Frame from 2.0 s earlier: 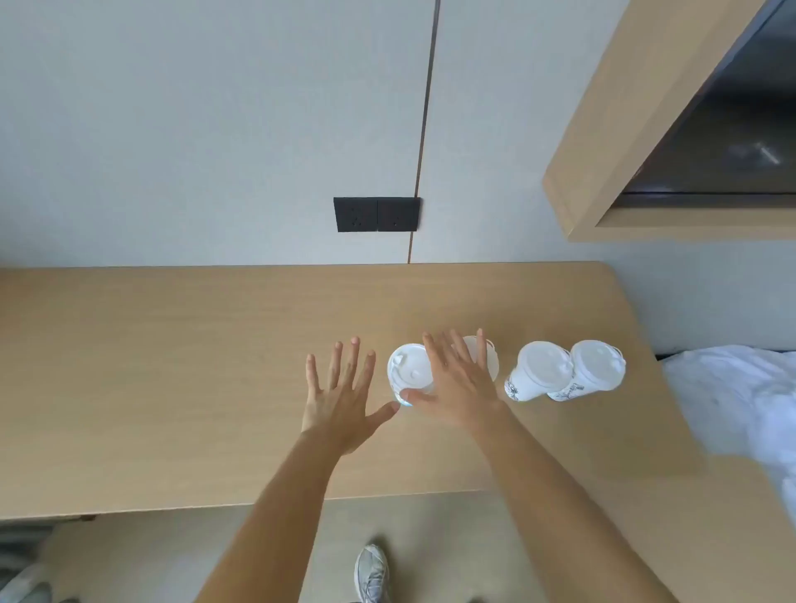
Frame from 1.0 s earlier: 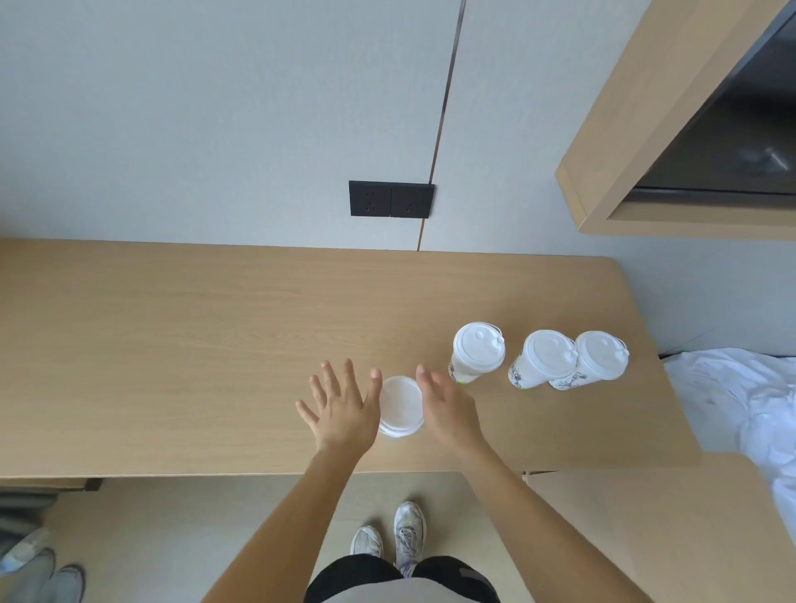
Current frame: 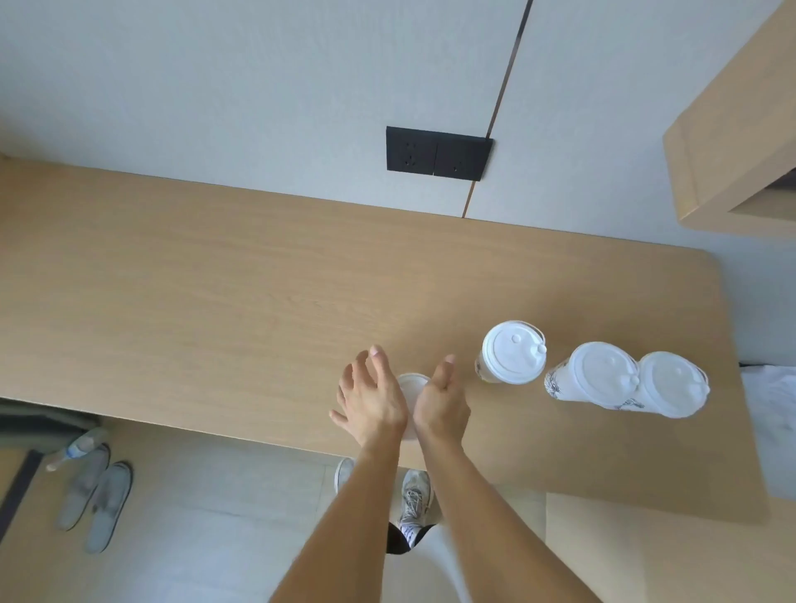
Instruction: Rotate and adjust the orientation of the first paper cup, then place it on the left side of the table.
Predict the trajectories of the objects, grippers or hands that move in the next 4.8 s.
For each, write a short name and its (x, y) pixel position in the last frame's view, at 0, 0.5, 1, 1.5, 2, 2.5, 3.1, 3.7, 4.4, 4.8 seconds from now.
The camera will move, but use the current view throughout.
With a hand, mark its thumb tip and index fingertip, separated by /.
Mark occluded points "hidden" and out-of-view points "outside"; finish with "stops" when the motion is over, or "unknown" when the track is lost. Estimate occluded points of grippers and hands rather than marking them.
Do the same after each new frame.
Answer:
white lidded paper cup: (412, 403) (398, 410) (399, 406) (391, 404) (392, 399) (376, 396) (377, 393) (379, 371) (372, 361) (367, 366)
left hand: (374, 349)/(371, 348) (373, 329)/(365, 331) (356, 351)/(361, 351) (342, 343)/(346, 348) (351, 344)/(362, 344) (359, 445)/(359, 386) (349, 434)/(359, 391) (319, 335)/(343, 359) (307, 342)/(323, 323) (304, 336)/(321, 322)
right hand: (457, 362)/(441, 371) (441, 339)/(431, 351) (428, 345)/(414, 361) (430, 332)/(420, 348) (424, 339)/(411, 355) (345, 396)/(364, 357) (348, 397)/(370, 367) (426, 329)/(411, 320) (416, 334)/(420, 305) (409, 340)/(423, 306)

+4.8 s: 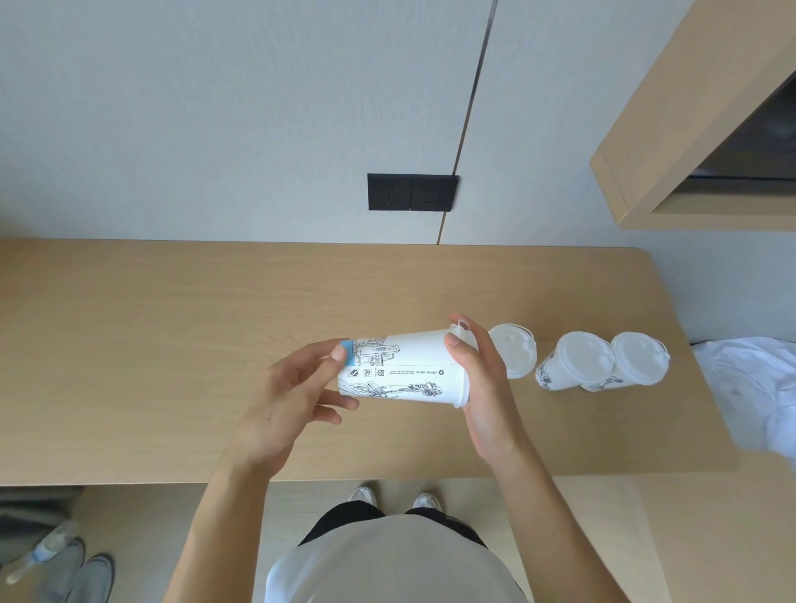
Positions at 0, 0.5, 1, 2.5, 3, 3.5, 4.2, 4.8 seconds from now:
white lidded paper cup: (407, 368) (410, 370) (404, 378) (401, 384) (449, 368) (438, 350) (371, 348) (368, 356)
left hand: (349, 351)/(354, 341) (351, 375)/(345, 344) (346, 370)/(347, 356) (345, 388)/(338, 355) (458, 426)/(447, 357) (450, 437)/(423, 349) (379, 409)/(364, 360) (368, 410)/(360, 372)
right hand: (440, 339)/(439, 314) (446, 341)/(439, 316) (440, 351)/(430, 321) (441, 357)/(432, 329) (449, 359)/(428, 350) (469, 331)/(463, 320) (352, 368)/(367, 311) (347, 374)/(371, 319)

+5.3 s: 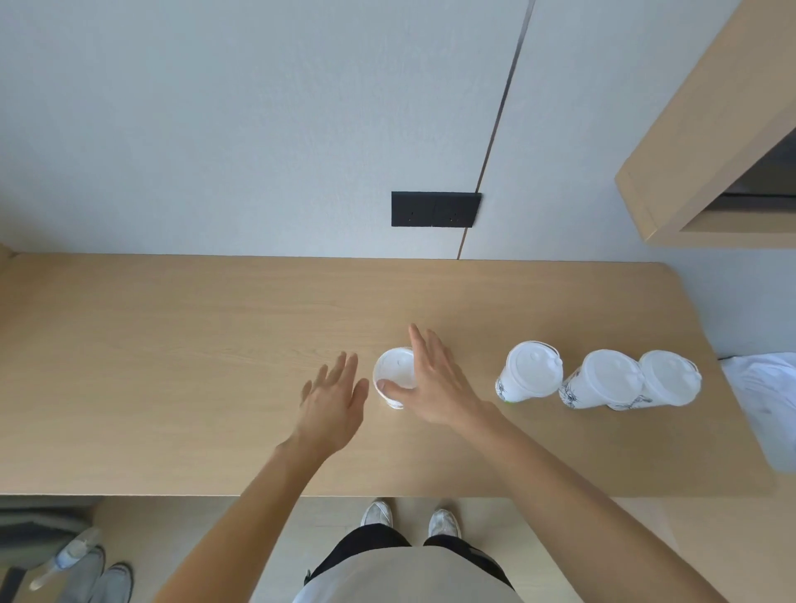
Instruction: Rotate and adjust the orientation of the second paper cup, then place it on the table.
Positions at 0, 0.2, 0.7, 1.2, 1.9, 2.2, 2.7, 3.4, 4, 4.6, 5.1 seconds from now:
white lidded paper cup: (530, 372) (530, 372) (529, 371) (511, 425) (516, 443) (510, 441) (512, 440) (516, 438) (514, 433) stops
left hand: (364, 379)/(351, 353) (433, 366)/(413, 321) (518, 401)/(510, 344) (489, 494)/(481, 420) (497, 378)/(478, 377) (474, 386)/(465, 384) (496, 365)/(498, 382) (482, 389)/(477, 386) (490, 369)/(497, 391) (476, 389)/(479, 390) (480, 378)/(485, 370)
right hand: (378, 383)/(415, 321) (434, 373)/(468, 313) (524, 395)/(537, 330) (504, 459)/(511, 383) (526, 365)/(509, 388) (525, 367)/(514, 390) (540, 379)/(524, 393) (525, 370)/(509, 385) (565, 395)/(549, 409) (520, 359)/(522, 391) (550, 365)/(532, 381)

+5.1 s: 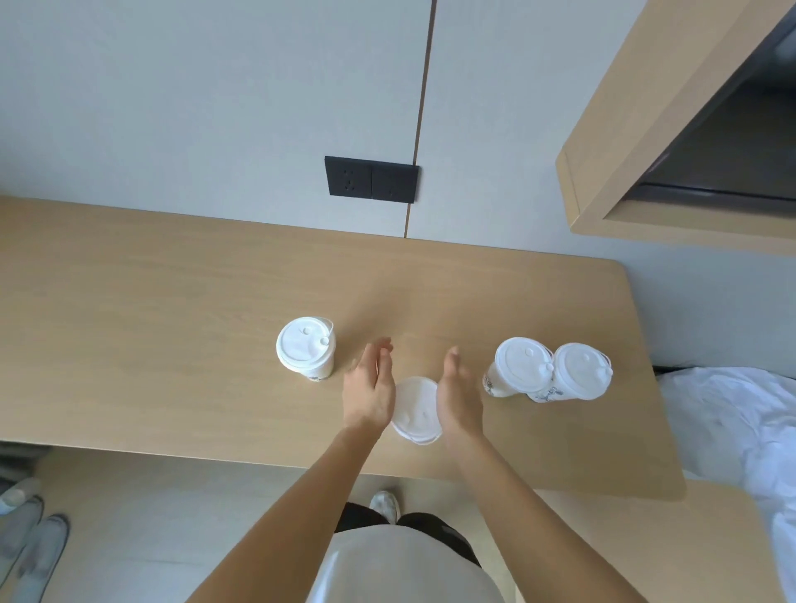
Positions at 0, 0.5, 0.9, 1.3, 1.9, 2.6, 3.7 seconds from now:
white lidded paper cup: (418, 410) (406, 412) (417, 398) (411, 398) (343, 374) (309, 361) (327, 372)
left hand: (380, 352)/(392, 345) (399, 459)/(389, 400) (382, 446)/(388, 399) (344, 379)/(362, 383) (273, 361)/(290, 343) (226, 361)/(248, 323) (233, 371)/(258, 331)
right hand: (456, 346)/(447, 363) (376, 402)/(395, 385) (390, 398)/(400, 381) (446, 354)/(430, 351) (379, 337)/(378, 319) (333, 332)/(346, 307) (357, 353)/(375, 317)

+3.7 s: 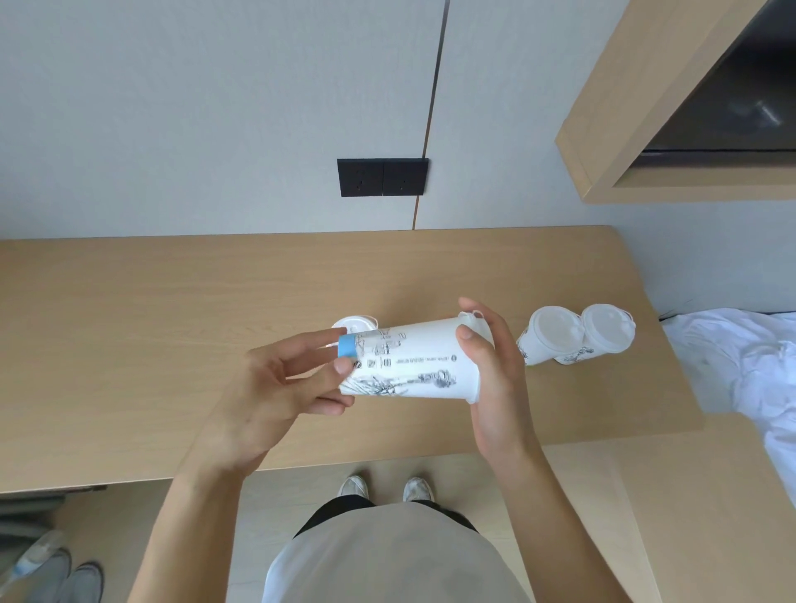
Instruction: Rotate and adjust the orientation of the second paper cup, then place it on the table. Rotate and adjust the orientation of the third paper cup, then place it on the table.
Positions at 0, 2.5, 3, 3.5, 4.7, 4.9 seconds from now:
white lidded paper cup: (414, 359) (265, 311) (269, 346) (271, 354) (279, 358) (279, 358)
left hand: (344, 368)/(347, 331) (289, 367)/(251, 312) (277, 403)/(256, 349) (264, 403)/(241, 355) (550, 366)/(513, 315) (556, 368)/(519, 322)
right hand: (458, 334)/(452, 302) (248, 340)/(252, 271) (247, 372)/(261, 315) (251, 388)/(270, 315) (548, 369)/(564, 294) (550, 361)/(553, 294)

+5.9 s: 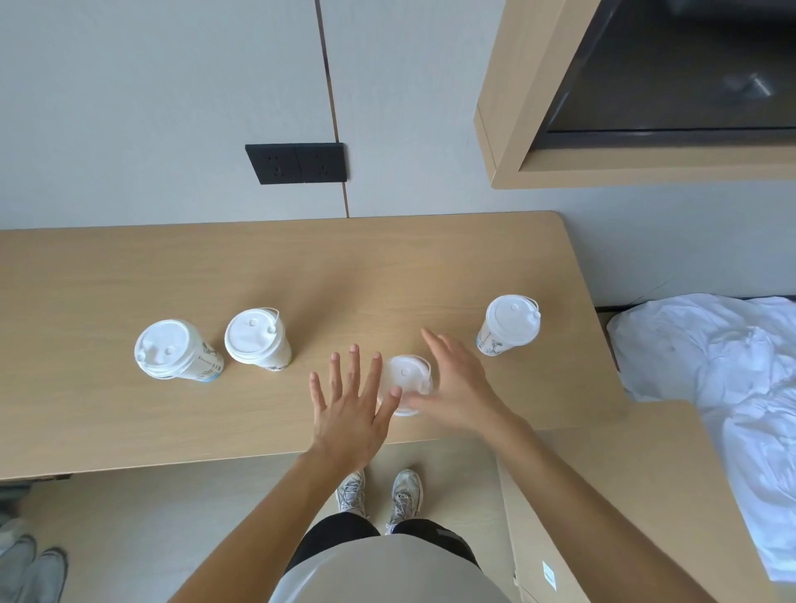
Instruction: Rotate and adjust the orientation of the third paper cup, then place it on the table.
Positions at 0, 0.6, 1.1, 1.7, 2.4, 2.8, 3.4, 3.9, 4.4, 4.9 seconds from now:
white lidded paper cup: (405, 384) (405, 386) (406, 387) (407, 386) (403, 386) (396, 384) (397, 385) (388, 377) (383, 382) (392, 368)
left hand: (398, 391)/(376, 351) (371, 339)/(379, 347) (372, 345)/(383, 348) (372, 339)/(367, 345) (373, 340)/(387, 348) (361, 332)/(371, 344) (366, 325)/(381, 336) (363, 421)/(363, 369) (354, 421)/(360, 366) (333, 340)/(357, 352)
right hand: (402, 392)/(423, 327) (426, 336)/(410, 358) (430, 341)/(416, 352) (434, 318)/(428, 337) (433, 334)/(428, 345) (415, 324)/(415, 336) (429, 335)/(427, 351) (353, 379)/(371, 341) (358, 385)/(371, 360) (421, 332)/(411, 329)

